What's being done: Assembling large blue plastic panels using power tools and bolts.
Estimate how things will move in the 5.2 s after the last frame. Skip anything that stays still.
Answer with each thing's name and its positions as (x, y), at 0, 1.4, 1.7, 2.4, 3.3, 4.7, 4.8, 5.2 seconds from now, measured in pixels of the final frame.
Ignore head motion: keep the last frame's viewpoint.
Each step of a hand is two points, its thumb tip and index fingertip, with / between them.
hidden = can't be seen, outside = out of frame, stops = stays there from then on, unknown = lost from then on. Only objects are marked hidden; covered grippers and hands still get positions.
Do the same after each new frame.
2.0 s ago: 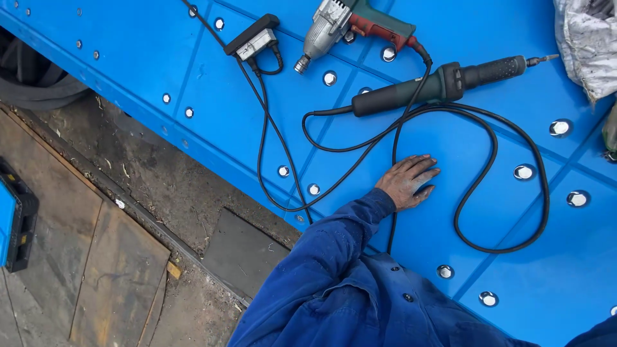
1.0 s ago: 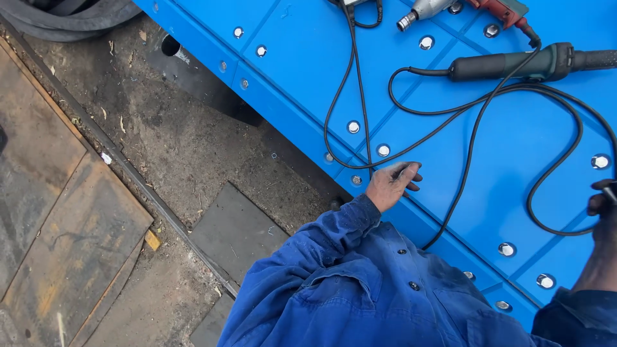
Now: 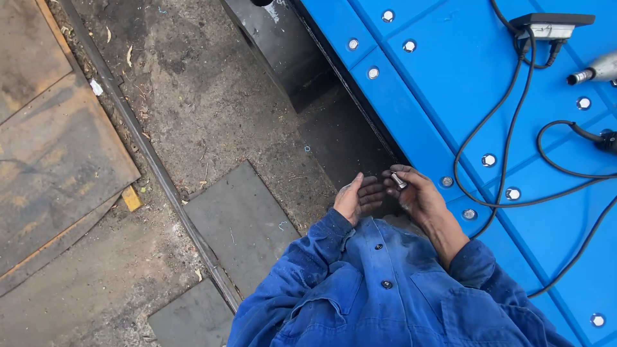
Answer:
left hand: (360, 174)/(376, 180) (458, 185)/(447, 195) (459, 187)/(452, 196) (312, 222)/(311, 219) (260, 162)/(261, 161) (259, 153)/(260, 154) (254, 158)/(256, 160) (242, 140)/(243, 141)

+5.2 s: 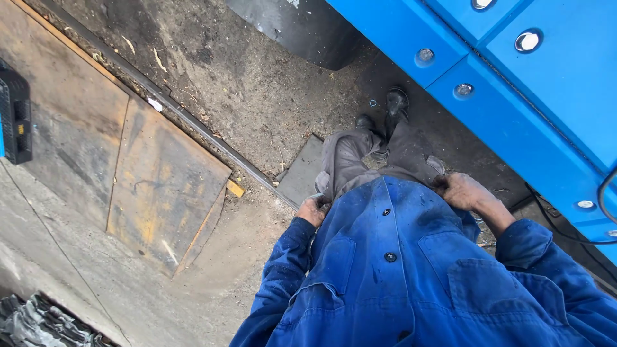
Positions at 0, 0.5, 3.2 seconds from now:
left hand: (329, 205)/(330, 201) (329, 202)/(330, 197) outside

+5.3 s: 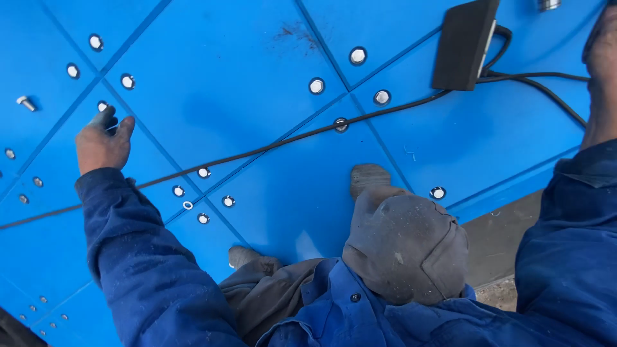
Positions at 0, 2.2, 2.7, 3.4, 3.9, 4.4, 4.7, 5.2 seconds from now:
green and black Makita die grinder: hidden (87, 284) (107, 273) (100, 252) (121, 244) (108, 260) (96, 265) (104, 266)
silver flat washer: hidden hidden hidden (84, 299) (101, 292) (104, 290) (103, 286) (114, 297)
left hand: (132, 123)/(112, 111) (162, 305)/(155, 318) (193, 300)/(176, 319) (118, 315)/(109, 311) (117, 286)/(113, 286) (112, 283)/(111, 284) (110, 284)/(113, 283) (114, 296)/(117, 295)
right hand: (534, 10)/(539, 11) (115, 294)/(84, 286) (126, 275)/(100, 269) (105, 263)/(96, 241) (125, 260)/(118, 230) (116, 277)/(104, 249) (109, 283)/(97, 256) (114, 283)/(99, 255)

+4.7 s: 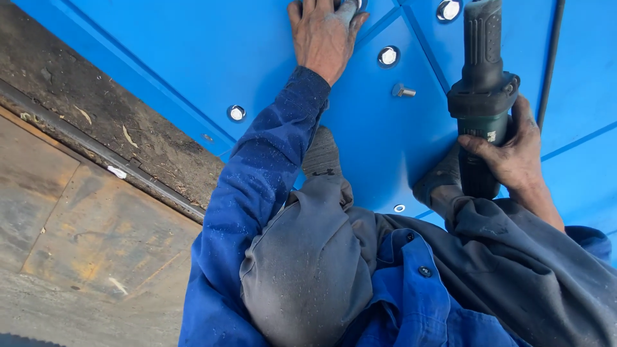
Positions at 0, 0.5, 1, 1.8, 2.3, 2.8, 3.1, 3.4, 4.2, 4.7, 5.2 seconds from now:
green and black Makita die grinder: (483, 104) (476, 116) (444, 118) (430, 99) (454, 45) (444, 81) (422, 68) (419, 65) (409, 57) (409, 54) (406, 51)
silver flat washer: (358, 4) (324, 24) (291, 43) stops
left hand: (358, 19)/(348, 8) (320, 14)/(310, 9) (413, 109)/(407, 80) (400, 53)/(402, 45) outside (389, 23)/(442, 27) (373, 21)/(423, 21) (369, 21)/(423, 21) (363, 18)/(415, 18) (367, 21)/(399, 25) (365, 25)/(394, 15)
right hand: (458, 145)/(491, 96) (458, 155)/(494, 102) (437, 157)/(460, 90) (462, 112)/(433, 92) (514, 136)/(571, 4) unknown

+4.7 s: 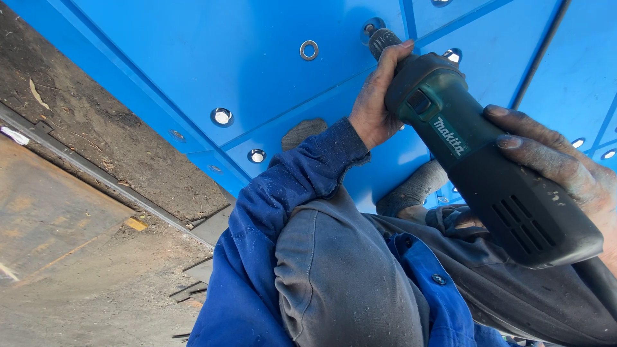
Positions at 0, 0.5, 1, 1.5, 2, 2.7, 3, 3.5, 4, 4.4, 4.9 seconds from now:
green and black Makita die grinder: (439, 104) (436, 100) (437, 105) (441, 99) (445, 97) (456, 94) (455, 93) (459, 88) (444, 94) (473, 130) (471, 153)
left hand: (396, 52)/(420, 62) (394, 56)/(420, 52) (392, 57)/(416, 57) (397, 61)/(412, 42) (418, 93)/(396, 40) (433, 106)/(412, 39) (431, 98)/(404, 28) (434, 99)/(412, 33) (422, 95)/(397, 32) (420, 80)/(442, 66) (447, 98)/(451, 93)
right hand: (486, 213)/(504, 147) (484, 212)/(507, 140) (479, 218)/(503, 148) (492, 212)/(512, 140) (502, 212)/(520, 135) (536, 205)/(538, 135) (539, 201)/(542, 129) (558, 148)/(545, 112) (511, 214)/(526, 126) (566, 184)/(557, 150) (480, 203)/(497, 132)

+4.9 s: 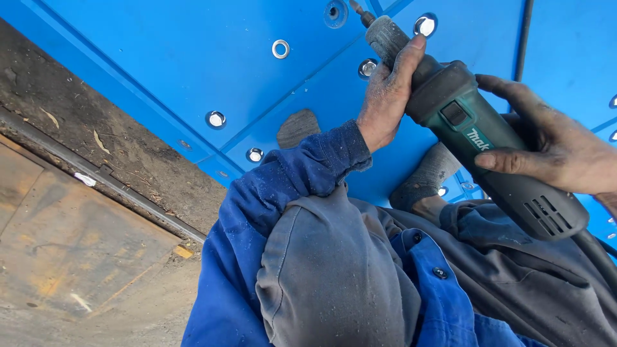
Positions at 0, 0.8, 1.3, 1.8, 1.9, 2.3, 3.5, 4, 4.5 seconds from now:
green and black Makita die grinder: (455, 108) (580, 43) (542, 84) (577, 45) (568, 43) (568, 51) (550, 17) stops
silver hex bolt: hidden (384, 109) (384, 109) (384, 109) (384, 109) (384, 109) (388, 4) (334, 16) hidden
silver flat washer: (281, 49) (285, 56) (287, 60) (293, 51) (290, 56) (339, 9) (334, 18) (334, 18) hidden
left hand: (413, 54)/(428, 55) (330, 21)/(321, 7) (295, 64)/(279, 49) (297, 57)/(282, 38) (296, 56)/(285, 47) (338, 13)/(337, 4) (313, 34)/(305, 10) (269, 16)/outside (272, 17)/outside
right hand: (479, 163)/(488, 86) (549, 100)/(569, 84) (530, 88)/(535, 79) (562, 46)/outside (557, 48)/outside (525, 67)/(561, 50) (398, 14)/outside (341, 22)/(335, 8) (345, 18)/(329, 10)

